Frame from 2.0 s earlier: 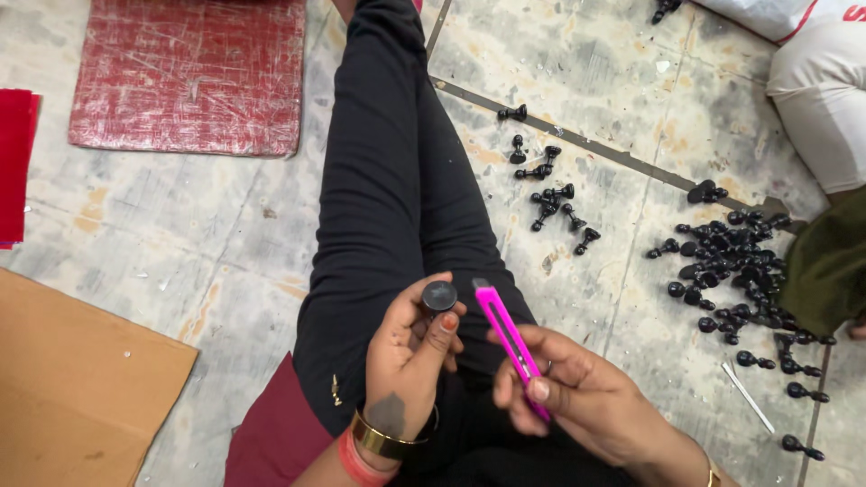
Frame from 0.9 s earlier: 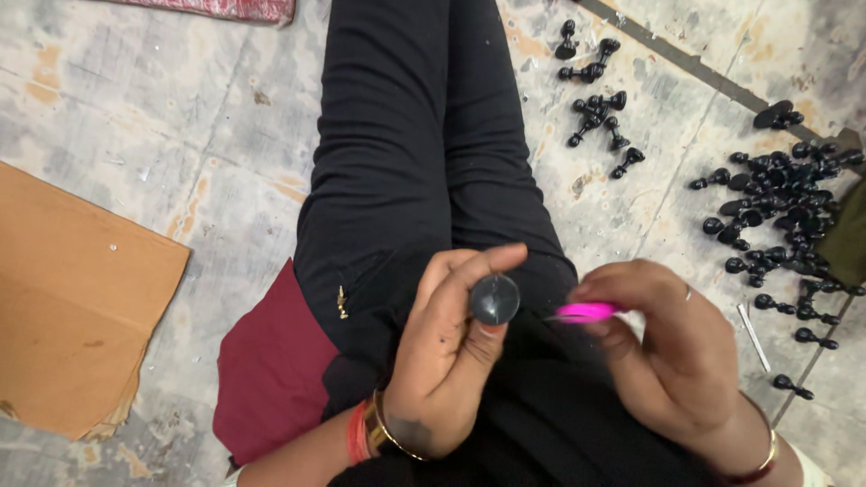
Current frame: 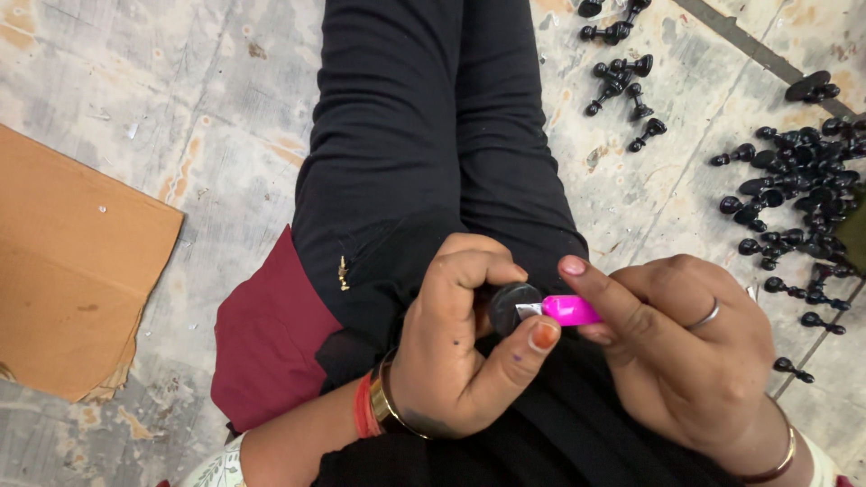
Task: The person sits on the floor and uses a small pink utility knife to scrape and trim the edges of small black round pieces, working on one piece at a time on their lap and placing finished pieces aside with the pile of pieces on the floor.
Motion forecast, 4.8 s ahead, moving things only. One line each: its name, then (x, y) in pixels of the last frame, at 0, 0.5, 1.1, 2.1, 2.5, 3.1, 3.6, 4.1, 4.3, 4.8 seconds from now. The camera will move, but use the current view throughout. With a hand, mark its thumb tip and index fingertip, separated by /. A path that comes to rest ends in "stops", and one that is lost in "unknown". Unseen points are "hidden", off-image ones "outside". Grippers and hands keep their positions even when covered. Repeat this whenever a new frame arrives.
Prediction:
pink utility knife: (568, 310) (571, 340) (567, 371) (558, 376) (565, 376) (579, 384) (572, 377) (574, 378) (567, 378) (567, 381)
black chess pawn: (514, 307) (515, 339) (512, 377) (516, 354) (523, 356) (536, 362) (529, 357) (530, 355) (524, 357) (522, 360)
left hand: (549, 334)/(508, 271) (556, 359)/(504, 312) (560, 380)/(502, 346) (502, 391)/(518, 321) (550, 409)/(529, 321) (576, 426)/(556, 323) (566, 418)/(552, 320) (573, 425)/(548, 298) (562, 422)/(550, 313) (559, 422)/(550, 321)
right hand: (579, 311)/(571, 258) (585, 334)/(573, 292) (566, 362)/(569, 325) (560, 377)/(569, 341) (571, 369)/(576, 338) (600, 383)/(588, 355) (578, 378)/(582, 347) (579, 379)/(582, 346) (570, 378)/(578, 346) (573, 382)/(579, 347)

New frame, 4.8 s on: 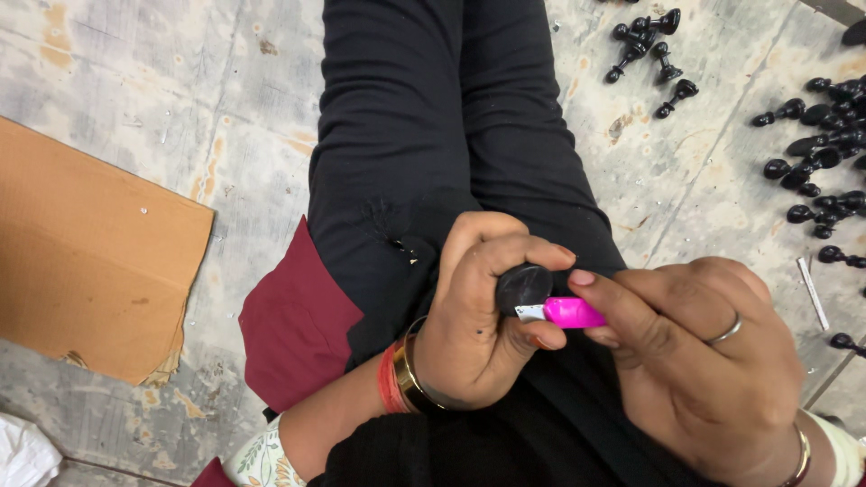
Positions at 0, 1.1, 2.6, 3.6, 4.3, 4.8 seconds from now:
pink utility knife: (571, 313) (587, 302) (637, 258) (596, 309) (622, 304) (647, 342)
black chess pawn: (522, 289) (538, 284) (516, 222) (488, 247) (522, 234) (588, 280)
left hand: (560, 348)/(552, 252) (575, 348)/(537, 240) (519, 266)/(522, 201) (496, 254)/(505, 234) (537, 264)/(555, 224) (588, 304)/(603, 265)
right hand: (579, 317)/(582, 274) (596, 308)/(594, 267) (648, 285)/(648, 260) (582, 316)/(586, 290) (578, 318)/(596, 273) (604, 304)/(607, 284)

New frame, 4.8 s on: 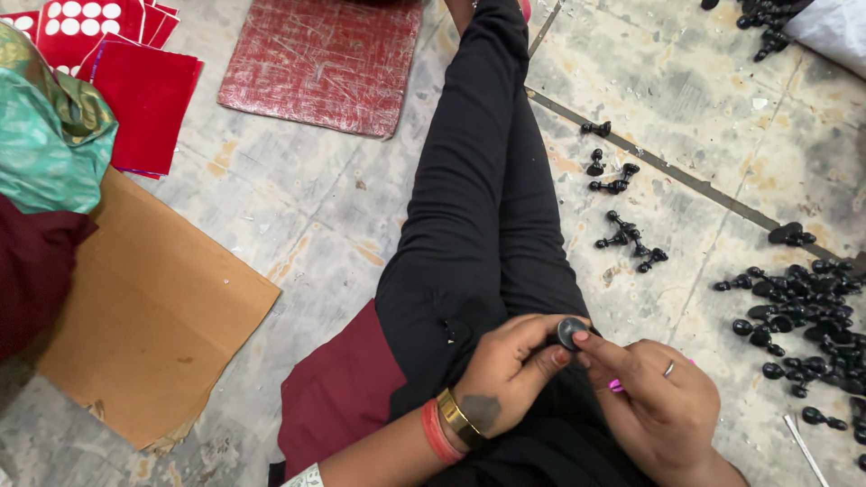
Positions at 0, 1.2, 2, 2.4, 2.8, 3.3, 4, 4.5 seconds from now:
pink utility knife: (617, 386) (607, 336) (595, 352) (580, 354) (608, 347) (590, 364) (771, 341) (672, 256)
black chess pawn: (571, 333) (578, 335) (571, 340) (559, 341) (557, 338) (545, 328) hidden hidden
left hand: (571, 350)/(582, 324) (554, 338)/(581, 307) (538, 348)/(568, 322) (527, 349)/(557, 319) (531, 345)/(561, 310) (548, 343)/(533, 328) (547, 333)/(530, 279) (557, 335)/(541, 289)
right hand: (586, 361)/(584, 334) (568, 363)/(605, 329) (551, 359)/(592, 340) (541, 359)/(581, 340) (568, 346)/(569, 314) (562, 345)/(565, 304) (747, 323)/(788, 304) (651, 237)/(660, 220)

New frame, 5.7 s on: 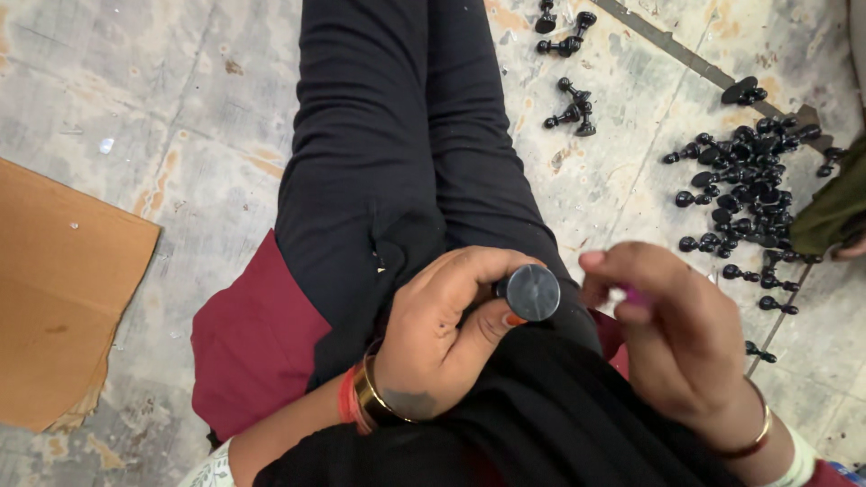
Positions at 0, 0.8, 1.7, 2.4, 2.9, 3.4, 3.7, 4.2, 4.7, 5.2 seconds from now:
pink utility knife: (632, 295) (585, 296) (553, 308) (558, 301) (563, 286) (562, 304) (582, 283) (575, 286) (573, 276) (572, 268)
black chess pawn: (532, 292) (545, 307) (504, 316) (505, 313) (496, 315) (507, 288) (517, 290) (529, 294) (524, 290) (523, 290)
left hand: (524, 300)/(528, 271) (536, 318)/(561, 256) (539, 329)/(514, 280) (548, 322)/(519, 284) (548, 318)/(510, 283) (514, 298)/(526, 254) (529, 306)/(535, 258) (538, 295)/(544, 262) (532, 290)/(542, 258) (533, 288)/(541, 253)
right hand: (620, 286)/(588, 255) (575, 299)/(604, 285) (560, 313)/(569, 301) (565, 306)/(579, 299) (569, 290)/(589, 279) (563, 307)/(557, 290) (540, 325)/(569, 279) (526, 309)/(573, 268) (526, 301)/(575, 255) (526, 305)/(576, 250)

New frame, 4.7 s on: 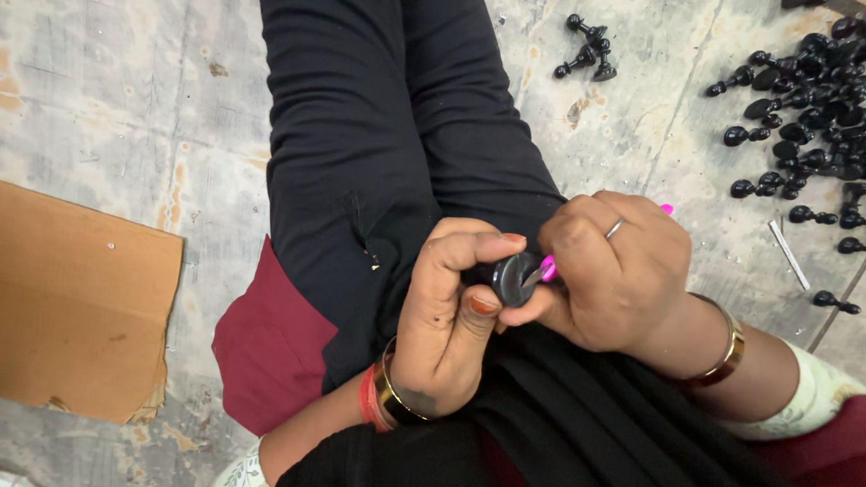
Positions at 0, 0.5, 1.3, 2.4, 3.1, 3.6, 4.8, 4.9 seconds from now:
pink utility knife: (548, 268) (545, 258) (547, 243) (594, 219) (634, 123) (637, 182) (616, 306) (612, 337)
black chess pawn: (510, 279) (509, 277) (512, 266) (526, 208) hidden hidden hidden hidden
black chess pawn: (604, 64) (604, 64) (604, 64) (604, 64) (603, 101) hidden (517, 300) (523, 303)
left hand: (489, 293)/(507, 249) (491, 289)/(507, 243) (492, 274)/(504, 240) (500, 277)/(487, 220) (498, 317)/(480, 256) (501, 296)/(486, 243) (516, 350)/(514, 318) (519, 339)/(520, 306)
right hand: (490, 303)/(551, 240) (489, 308)/(553, 234) (491, 289)/(548, 227) (531, 227)/(538, 189) (609, 115)/(625, 69) (598, 162)/(597, 154) (633, 322)/(597, 278) (620, 344)/(590, 300)

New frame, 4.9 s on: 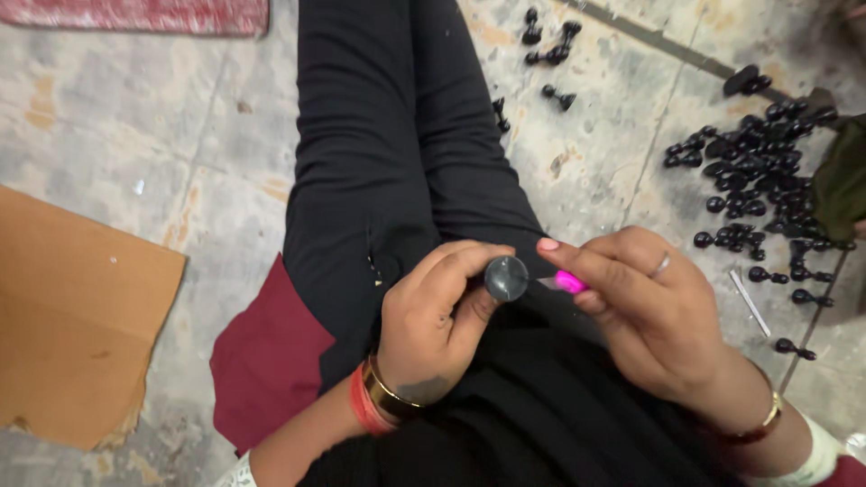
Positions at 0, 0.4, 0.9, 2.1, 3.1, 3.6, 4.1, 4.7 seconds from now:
pink utility knife: (570, 281) (554, 257) (557, 270) (570, 280) (567, 275) (600, 270) (590, 285) (590, 280)
black chess pawn: (506, 277) (511, 251) (521, 266) (534, 283) (534, 279) (540, 269) (561, 276) (572, 272)
left hand: (501, 281)/(503, 251) (488, 262)/(505, 227) (486, 272)/(515, 242) (497, 277)/(522, 249) (498, 278)/(523, 248) (523, 268)/(523, 246) (534, 289)/(538, 259) (547, 285)/(548, 259)
right hand: (576, 290)/(553, 251) (552, 265)/(563, 244) (566, 266)/(577, 255) (565, 274)/(581, 265) (568, 266)/(573, 254) (598, 266)/(592, 252) (548, 335)/(597, 270) (553, 322)/(592, 258)

